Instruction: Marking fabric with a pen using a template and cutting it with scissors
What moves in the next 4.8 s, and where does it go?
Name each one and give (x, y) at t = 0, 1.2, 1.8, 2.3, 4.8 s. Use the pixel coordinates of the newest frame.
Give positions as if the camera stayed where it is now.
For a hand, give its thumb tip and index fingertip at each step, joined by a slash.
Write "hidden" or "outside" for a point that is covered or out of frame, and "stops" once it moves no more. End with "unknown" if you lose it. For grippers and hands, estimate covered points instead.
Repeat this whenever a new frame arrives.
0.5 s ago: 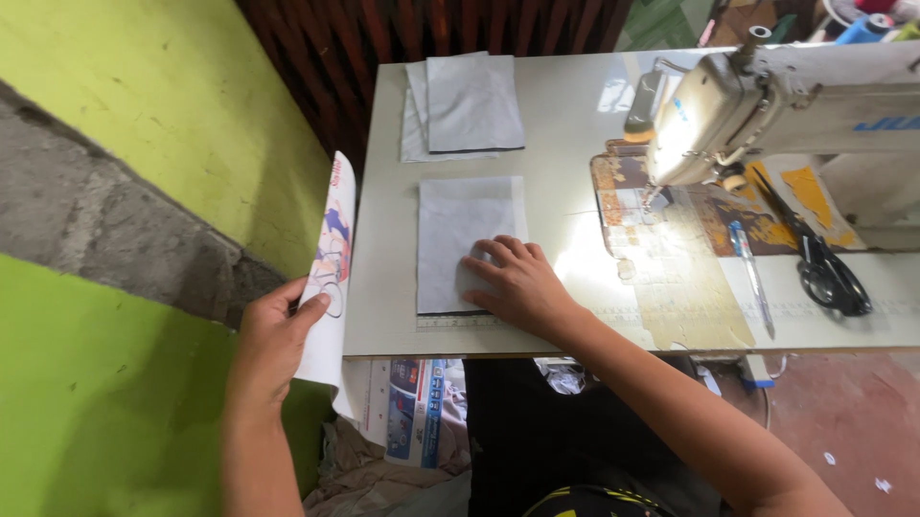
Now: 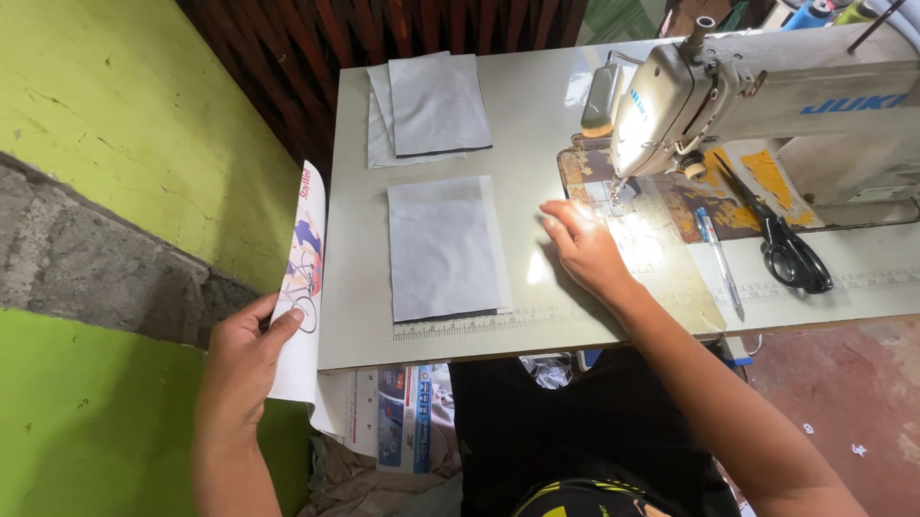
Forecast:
white paper template with cyclist print: (300, 284) (300, 350) (357, 416) (355, 405) (355, 405)
dark gray and white fabric piece: hidden outside hidden hidden (401, 446)
left hand: (300, 311)/(304, 290) (282, 395)/(282, 383) (324, 434)/(299, 425) (395, 266)/(364, 260) (410, 481)/(398, 475)
right hand: (547, 220)/(539, 210) (536, 244)/(534, 226) stops

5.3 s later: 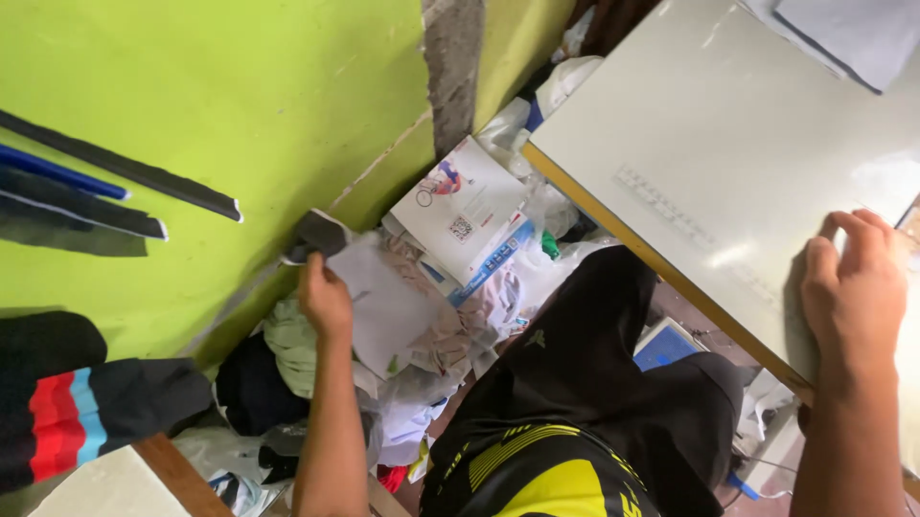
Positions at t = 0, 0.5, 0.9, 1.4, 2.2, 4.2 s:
dark gray and white fabric piece: (367, 287) (367, 314) (375, 310) (385, 298) (448, 238) (672, 184)
left hand: (327, 272)/(329, 256) (358, 343)/(349, 331) (359, 326)/(318, 299) (356, 315)/(348, 297) (295, 295)/(355, 200) (623, 124)/(614, 118)
right hand: (825, 244)/(833, 220) (827, 249)/(834, 224) (832, 249)/(836, 224) (832, 241)/(838, 220) (829, 235)/(838, 209) outside

